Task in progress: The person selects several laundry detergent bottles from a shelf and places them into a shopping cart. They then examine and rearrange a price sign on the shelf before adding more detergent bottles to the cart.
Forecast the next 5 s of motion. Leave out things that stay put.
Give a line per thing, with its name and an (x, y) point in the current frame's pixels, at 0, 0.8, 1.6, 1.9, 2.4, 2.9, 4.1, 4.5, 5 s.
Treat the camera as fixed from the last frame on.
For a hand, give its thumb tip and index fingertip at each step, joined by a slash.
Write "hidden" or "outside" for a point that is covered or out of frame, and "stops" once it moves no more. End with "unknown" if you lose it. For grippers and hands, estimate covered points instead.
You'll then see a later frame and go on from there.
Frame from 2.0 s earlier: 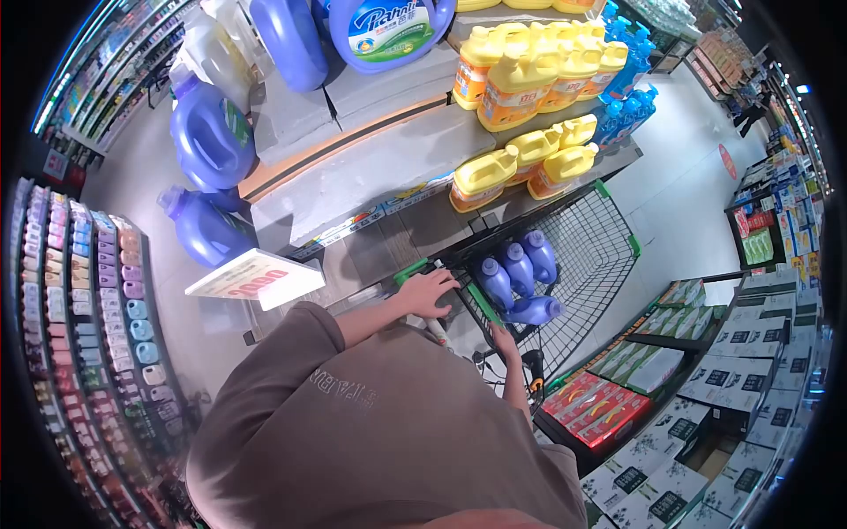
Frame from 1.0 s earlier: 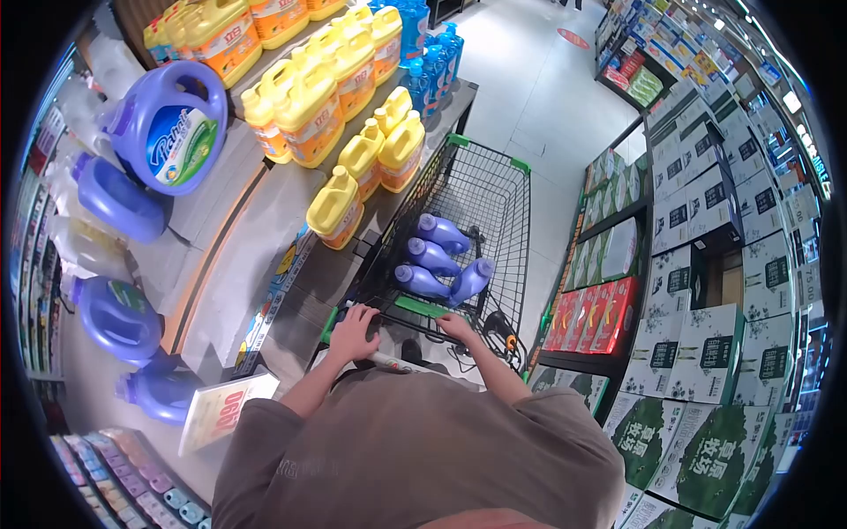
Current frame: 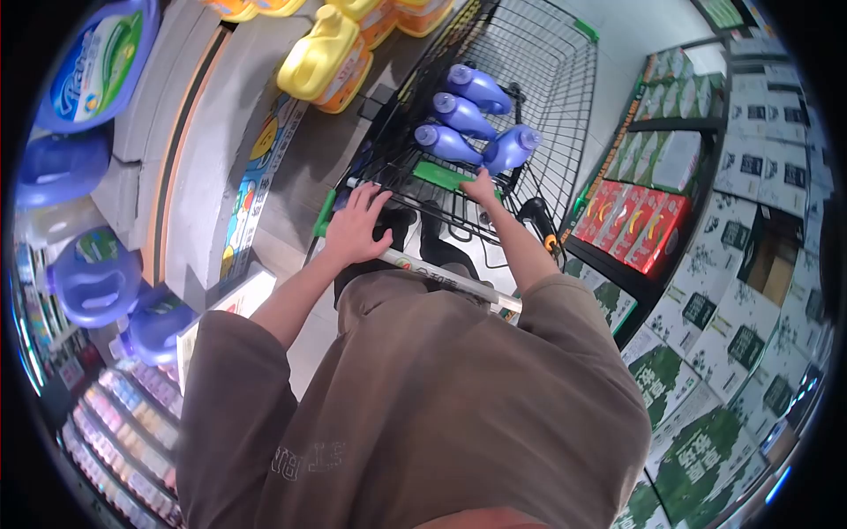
purple detergent bottle with blue label: (447, 144) (442, 143) (443, 147) (452, 151) (468, 211) (476, 228) (272, 328) (216, 315) (120, 312)
left hand: (387, 231)/(386, 193) (382, 233)/(380, 195) (384, 233)/(382, 198) (386, 231)/(384, 194) (379, 184)/(389, 175) (353, 252)/(399, 209) (304, 260)/(345, 239) (223, 294)/(261, 249) (146, 325)/(154, 265)
right hand: (458, 182)/(480, 167) (457, 168)/(466, 149) (461, 162)/(469, 151) (465, 156)/(478, 157) (524, 201)/(527, 208) (644, 156)/(637, 207) (238, 449)/(244, 432) (184, 412)/(207, 407) (119, 364)/(112, 343)

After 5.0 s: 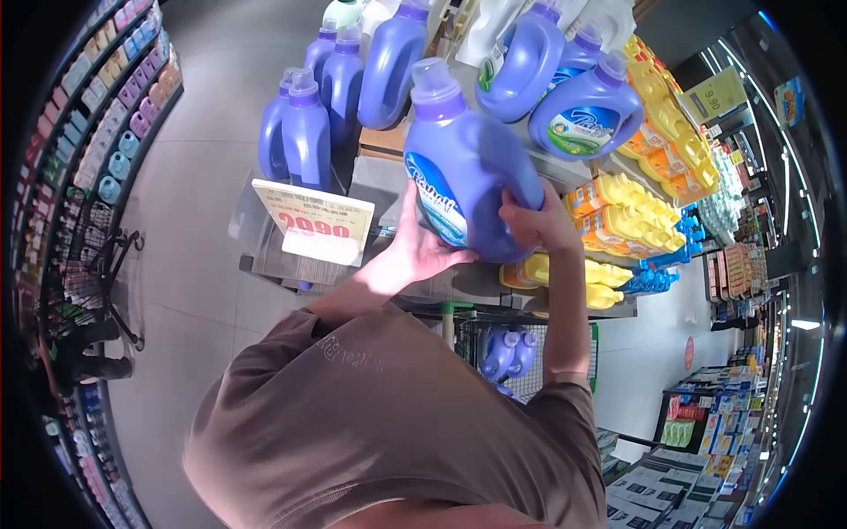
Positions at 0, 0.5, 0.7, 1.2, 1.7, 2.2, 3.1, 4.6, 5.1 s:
purple detergent bottle with blue label: (467, 179) (451, 173) (465, 172) (457, 166) (429, 141) stops
purple detergent bottle with blue label: (498, 392) (498, 392) (498, 392) (498, 392) (498, 392) (498, 392) (498, 392) (498, 390) (554, 396)
left hand: (413, 181)/(472, 206) (399, 166)/(450, 188) (404, 164)/(452, 179) (401, 160)/(441, 170) (375, 138)/(415, 155) (399, 181)/(422, 202) (468, 358)/(495, 349) (464, 355)/(489, 343) (469, 359)/(486, 343)
right hand: (497, 213)/(516, 216) (494, 206)/(498, 204) (509, 206)/(508, 202) (501, 169)/(507, 165) (473, 138)/(480, 131) (503, 255)/(525, 241) (477, 383)/(474, 384) (505, 391)/(499, 391) (572, 398)/(561, 402)

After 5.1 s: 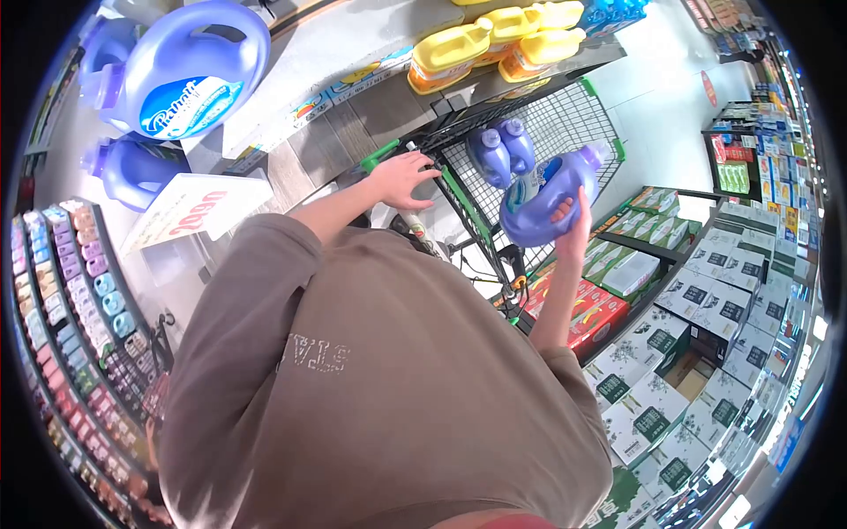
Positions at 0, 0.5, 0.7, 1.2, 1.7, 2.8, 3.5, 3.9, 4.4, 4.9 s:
purple detergent bottle with blue label: (549, 201) (554, 184) (508, 157) (437, 122) (335, 38) outside outside outside outside (335, 6)
left hand: (429, 202)/(439, 172) (435, 131)/(495, 162) (399, 148)/(431, 133) (360, 142)/(380, 122) (264, 55)/(346, 48) (282, 12)/(331, 5) (276, 10)/outside (273, 21)/(319, 2) (273, 31)/(325, 18) (391, 100)/(398, 97)
right hand: (583, 188)/(572, 199) (657, 228)/(631, 249) (648, 172)/(629, 211) (560, 82)/(540, 127) outside/(395, 23) outside outside outside (290, 10)/outside (435, 141)/(439, 135)

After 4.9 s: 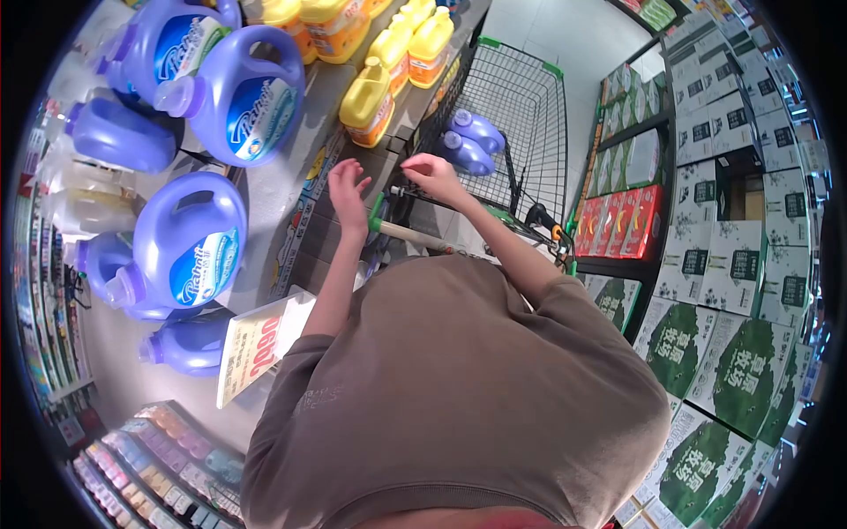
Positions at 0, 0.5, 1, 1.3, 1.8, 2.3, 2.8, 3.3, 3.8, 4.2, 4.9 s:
purple detergent bottle with blue label: (467, 155) (467, 155) (467, 155) (467, 155) (463, 161) (481, 169) (492, 169) (439, 204) (407, 234) (395, 230) (330, 270)
left hand: (350, 168)/(354, 162) (426, 225)/(420, 188) (423, 221)/(419, 184) (424, 224)/(416, 185) (425, 230)/(412, 188) (424, 231)/(413, 190) (418, 210)/(407, 197) (340, 226)/(390, 198) (336, 270)/(365, 247) (338, 275)/(348, 251) (295, 281)/(329, 247)
right hand: (405, 173)/(406, 166) (484, 204)/(489, 200) (475, 189)/(490, 180) (477, 170)/(490, 155) (469, 177)/(475, 177) (486, 169)/(497, 174) (501, 158)/(518, 170) (503, 151)/(509, 185) (473, 144)/(474, 191) (469, 135)/(469, 184) (331, 275)/(344, 258)

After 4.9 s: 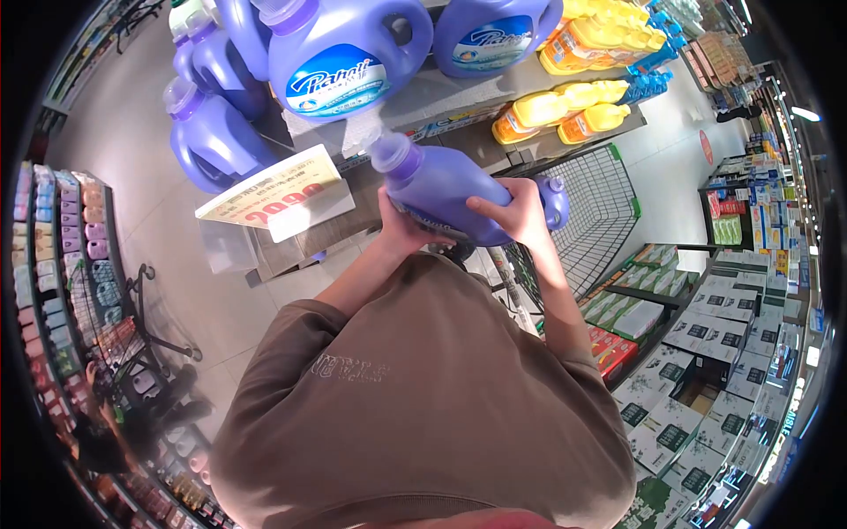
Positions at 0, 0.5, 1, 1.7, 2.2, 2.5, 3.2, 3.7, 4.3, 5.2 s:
purple detergent bottle with blue label: (447, 194) (409, 179) (428, 151) (461, 148) (464, 136) stops
purple detergent bottle with green label: (555, 202) (555, 202) (555, 202) (555, 202) (555, 202) (555, 202) (555, 202) (555, 202) (548, 200) (541, 226)
left hand: (393, 175)/(440, 178) (362, 173)/(402, 162) (380, 151)/(412, 144) (402, 140)/(429, 146) (399, 146)/(433, 144) (412, 146)/(437, 150) (511, 224)/(524, 208) (508, 223)/(523, 208) (505, 223)/(519, 205) (508, 224)/(517, 204)
right hand: (471, 199)/(481, 197) (427, 181)/(437, 171) (452, 138)/(465, 141) (488, 155)/(501, 155) (499, 135)/(494, 140) (502, 147)/(501, 146) (529, 247)/(525, 249) (539, 232)/(560, 241) (541, 221)/(550, 222) (538, 222)/(539, 234)

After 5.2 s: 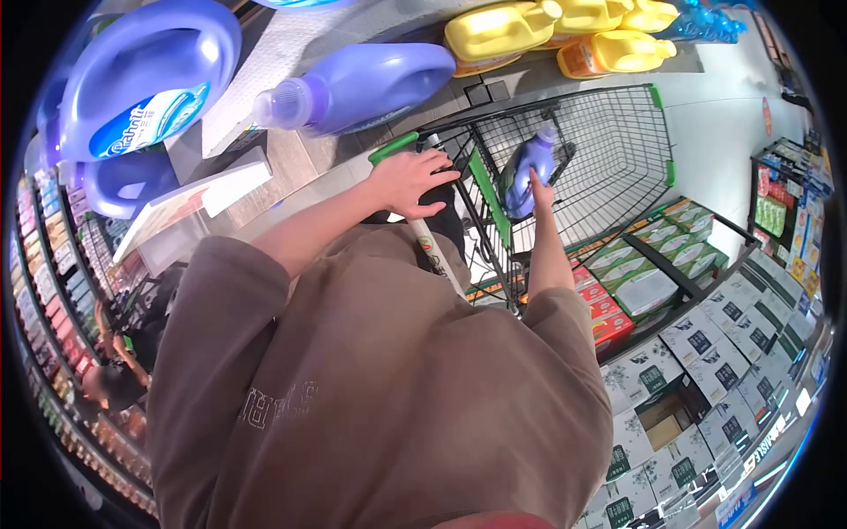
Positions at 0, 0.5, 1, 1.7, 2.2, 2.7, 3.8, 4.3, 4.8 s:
purple detergent bottle with green label: (528, 176) (543, 223) (508, 351) (459, 325) (405, 330) (357, 312) (246, 289) (218, 238) (222, 212)
white price sign with red numbers: (192, 204) (192, 204) (192, 204) (192, 204) (192, 204) (192, 204) (200, 206) (220, 299) (225, 314)
left hand: (440, 202)/(457, 173) (445, 198)/(448, 177) (447, 197)/(487, 220) (395, 341)/(419, 285) (426, 217)/(455, 243) (397, 184)/(438, 205) (154, 267)/(150, 258) (173, 362)/(168, 355) (183, 365)/(179, 358)
right hand: (528, 169)/(530, 182) (565, 214)/(563, 232) (585, 427)/(572, 406) (593, 296)/(561, 316) (396, 444)/(379, 402) (303, 436)/(277, 399) (318, 302)/(332, 313) (263, 241)/(271, 237) (255, 205)/(259, 199)

